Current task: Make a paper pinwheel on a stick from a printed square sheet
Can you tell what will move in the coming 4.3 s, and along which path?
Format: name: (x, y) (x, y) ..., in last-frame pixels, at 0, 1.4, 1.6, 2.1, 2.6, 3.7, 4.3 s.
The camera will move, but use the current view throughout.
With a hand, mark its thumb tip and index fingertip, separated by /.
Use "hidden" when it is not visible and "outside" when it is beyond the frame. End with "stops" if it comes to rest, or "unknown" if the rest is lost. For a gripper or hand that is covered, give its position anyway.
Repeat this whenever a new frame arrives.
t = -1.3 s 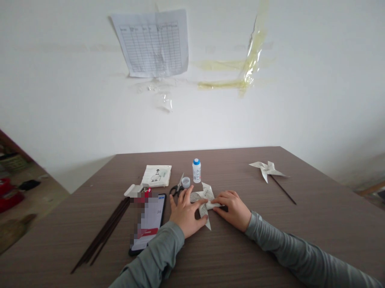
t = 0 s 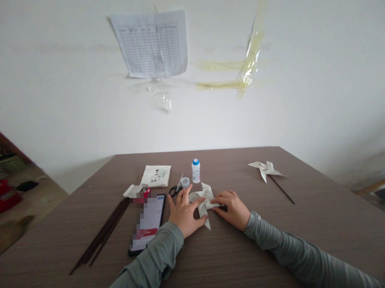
left hand: (201, 218)/(205, 200) (199, 214)/(200, 197) (198, 214)/(199, 196) (197, 217)/(199, 200) (197, 217)/(199, 202) (198, 218)/(200, 196) (168, 196)/(171, 197)
right hand: (213, 207)/(208, 205) (214, 203)/(208, 195) (214, 203)/(207, 194) (207, 206)/(204, 203) (207, 208)/(204, 201) (210, 204)/(204, 197) (214, 200)/(209, 197)

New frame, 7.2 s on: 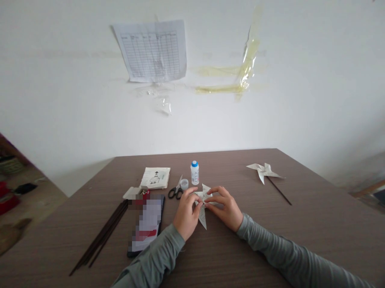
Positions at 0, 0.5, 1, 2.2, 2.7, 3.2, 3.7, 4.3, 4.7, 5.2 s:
left hand: (197, 202)/(201, 204) (198, 203)/(202, 203) (199, 203)/(204, 204) (197, 200)/(197, 198) (198, 199)/(197, 199) (200, 197)/(199, 194) (201, 200)/(201, 200) (202, 203)/(204, 201) stops

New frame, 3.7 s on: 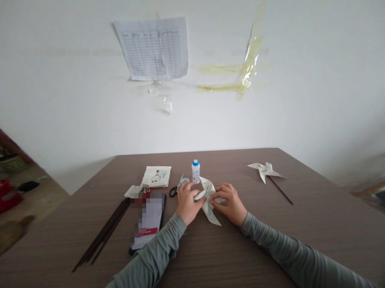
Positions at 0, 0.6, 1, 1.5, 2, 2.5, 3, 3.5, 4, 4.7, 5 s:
left hand: (203, 198)/(202, 198) (204, 201)/(205, 199) (203, 201)/(205, 198) (205, 202)/(206, 198) (205, 201)/(206, 200) (206, 204)/(206, 202) (205, 204)/(205, 205) (205, 204)/(206, 205) (204, 203)/(206, 204) (202, 201)/(205, 199) (203, 201)/(205, 199)
right hand: (210, 202)/(209, 202) (211, 199)/(209, 201) (211, 199)/(209, 201) (211, 200)/(209, 201) (211, 199)/(212, 191) (212, 201)/(208, 188) (212, 201)/(207, 190) (212, 201)/(208, 190) stops

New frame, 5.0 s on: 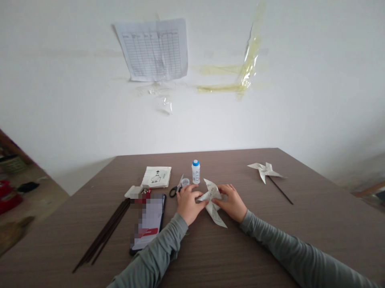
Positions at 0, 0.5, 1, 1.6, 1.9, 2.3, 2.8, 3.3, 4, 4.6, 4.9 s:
left hand: (203, 202)/(205, 200) (200, 199)/(201, 197) (201, 200)/(202, 198) (202, 199)/(202, 198) (201, 200)/(202, 200) (190, 192)/(192, 191) (186, 193)/(190, 193) (179, 192)/(184, 195) (125, 203)/(125, 207) (123, 205)/(128, 214) (125, 210)/(126, 215)
right hand: (213, 201)/(210, 193) (213, 199)/(211, 193) (213, 200)/(212, 194) (213, 199)/(212, 191) (213, 199)/(211, 191) (214, 198)/(213, 190) (213, 196)/(212, 187) stops

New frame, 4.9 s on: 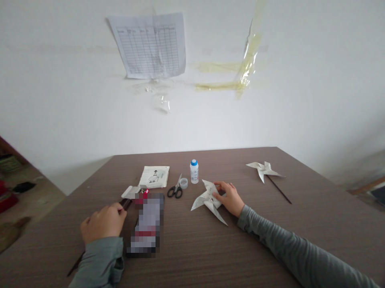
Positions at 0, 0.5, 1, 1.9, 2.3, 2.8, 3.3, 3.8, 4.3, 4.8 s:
folded printed paper pinwheel: (210, 198) (210, 198) (210, 198) (211, 197) (211, 198) (215, 199) (217, 201) (218, 202) (219, 198) (219, 196)
thin dark brown stick: (125, 206) (126, 204) (148, 204) (189, 202) (187, 204) (186, 204) (185, 201) (193, 199) (198, 200) (198, 199)
left hand: (120, 212)/(122, 217) (121, 209)/(122, 216) (135, 197)/(139, 202) (187, 200)/(192, 203) (180, 203)/(185, 203) (180, 205)/(185, 205) (179, 202)/(186, 202) (187, 200)/(194, 201) (191, 201)/(199, 201) (191, 199)/(199, 199)
right hand: (213, 194)/(210, 186) (213, 194)/(210, 186) (214, 194)/(211, 186) (214, 195)/(211, 186) (211, 200)/(211, 186) (215, 201)/(216, 197) (211, 199)/(217, 198) (218, 195)/(216, 197) (221, 192)/(219, 193) (222, 191)/(218, 192)

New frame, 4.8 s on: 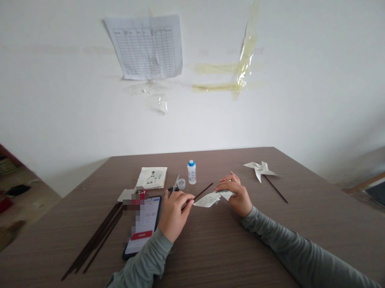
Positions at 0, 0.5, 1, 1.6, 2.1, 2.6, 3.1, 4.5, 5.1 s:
folded printed paper pinwheel: (215, 196) (216, 195) (216, 194) (217, 194) (216, 197) (216, 204) (216, 204) (215, 202) hidden
thin dark brown stick: (194, 199) (195, 200) (195, 200) (195, 201) (197, 206) (198, 214) (198, 213) stops
left hand: (187, 200)/(195, 200) (188, 201)/(196, 201) (188, 201)/(196, 201) (188, 201)/(196, 201) (190, 208)/(196, 207) (192, 216)/(197, 218) (192, 213)/(196, 214) (192, 211)/(192, 213) (191, 211)/(192, 212)
right hand: (218, 191)/(214, 192) (219, 190)/(215, 191) (218, 189)/(216, 190) (214, 189)/(212, 186) (216, 197)/(215, 195) (218, 208)/(215, 204) (216, 208)/(217, 205) (215, 204)/(216, 203) unknown

